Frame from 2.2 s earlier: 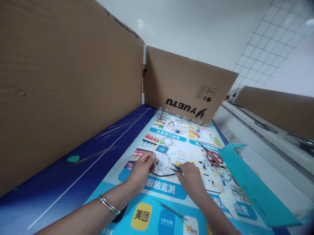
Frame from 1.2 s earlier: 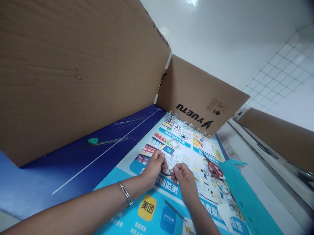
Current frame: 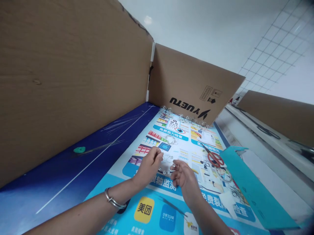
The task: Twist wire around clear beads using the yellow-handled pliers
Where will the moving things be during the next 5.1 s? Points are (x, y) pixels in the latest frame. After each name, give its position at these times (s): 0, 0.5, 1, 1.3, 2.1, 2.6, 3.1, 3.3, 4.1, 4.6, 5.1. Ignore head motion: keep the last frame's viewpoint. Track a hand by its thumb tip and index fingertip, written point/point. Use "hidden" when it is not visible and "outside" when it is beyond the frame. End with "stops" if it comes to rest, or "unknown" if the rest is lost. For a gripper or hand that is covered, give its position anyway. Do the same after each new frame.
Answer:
wire strand with clear beads: (166, 166) (168, 166) (170, 166) (170, 166) (170, 165) (169, 165) (170, 166) (170, 165) (171, 170) stops
right hand: (183, 163)/(176, 162) (177, 166)/(174, 171) (181, 165)/(177, 170) (183, 164)/(178, 170) (183, 164)/(179, 170) (184, 163)/(179, 170) (183, 164)/(179, 170) (183, 164)/(179, 169) (182, 164)/(177, 169) (184, 167)/(179, 172) (181, 169)/(177, 174)

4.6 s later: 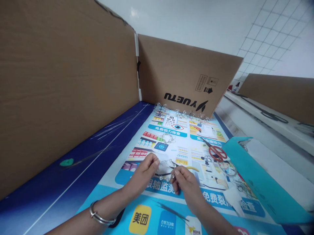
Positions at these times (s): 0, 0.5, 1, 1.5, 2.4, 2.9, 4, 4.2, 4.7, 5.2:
wire strand with clear beads: (164, 178) (164, 175) (160, 176) (159, 179) (159, 181) (161, 181) (162, 180) (163, 179) (164, 179) (173, 183)
left hand: (159, 160)/(157, 167) (160, 156)/(159, 162) (157, 155)/(155, 160) (157, 157)/(155, 162) (158, 157)/(156, 162) (159, 158)/(157, 163) (160, 159)/(158, 164) (161, 158)/(159, 164) (161, 160)/(159, 165) (169, 172)/(164, 175)
right hand: (177, 170)/(173, 176) (175, 172)/(172, 178) (168, 177)/(169, 188) (166, 183)/(168, 194) (167, 183)/(169, 192) (169, 183)/(169, 192) (169, 182)/(170, 191) (169, 182)/(170, 190) (174, 177)/(174, 186) (186, 169)/(183, 177)

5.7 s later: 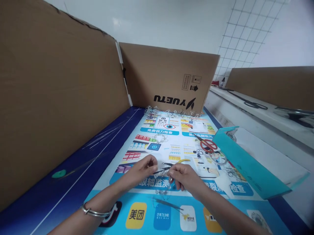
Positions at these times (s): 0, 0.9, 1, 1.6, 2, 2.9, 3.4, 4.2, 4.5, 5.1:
yellow-handled pliers: (174, 166) (174, 166) (174, 166) (174, 165) (174, 165) (176, 156) (179, 157) (177, 169) (174, 170) (180, 169)
wire strand with clear beads: (162, 185) (164, 168) (164, 167) (159, 163) (159, 163) (162, 172) (163, 172) (163, 180) stops
left hand: (158, 166)/(157, 167) (164, 159)/(164, 162) (163, 158)/(162, 162) (158, 152)/(159, 158) (159, 154)/(159, 159) (159, 166)/(158, 165) (160, 163)/(160, 164) (161, 164)/(160, 165) (161, 166)/(161, 167) (163, 170)/(163, 170)
right hand: (170, 170)/(169, 176) (166, 152)/(168, 156) (167, 151)/(168, 155) (181, 167)/(176, 156) (177, 167)/(173, 158) (179, 159)/(177, 156) (180, 159)/(176, 155) (184, 171)/(179, 166) (185, 173)/(175, 168) (183, 172)/(181, 165)

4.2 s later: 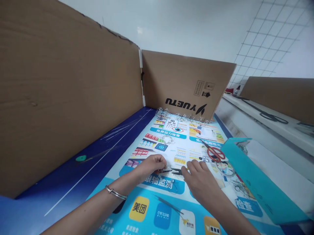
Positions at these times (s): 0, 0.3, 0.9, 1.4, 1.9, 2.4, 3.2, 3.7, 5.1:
yellow-handled pliers: (182, 172) (179, 174) (185, 174) (184, 171) (183, 170) (178, 172) (176, 169) stops
wire strand with clear beads: (168, 180) (168, 181) (169, 180) (170, 176) (169, 170) (165, 171) (162, 166) stops
left hand: (167, 164)/(166, 166) (167, 166)/(166, 167) (169, 170)/(168, 170) (170, 167)/(167, 169) (168, 163)/(165, 165) (167, 161)/(164, 162) (164, 159)/(162, 160) stops
right hand: (189, 175)/(184, 169) (189, 177)/(180, 170) (187, 176)/(186, 169) (186, 175)/(185, 168) (183, 174)/(182, 169) (177, 176)/(177, 172) (175, 174)/(178, 166) stops

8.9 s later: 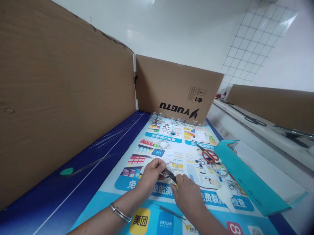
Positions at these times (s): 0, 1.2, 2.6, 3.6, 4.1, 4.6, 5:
yellow-handled pliers: (175, 179) (183, 176) stops
wire strand with clear beads: (164, 174) (163, 174) (169, 180) (166, 178) stops
right hand: (174, 184)/(177, 182) (181, 180)/(183, 179) (181, 178)/(182, 178) stops

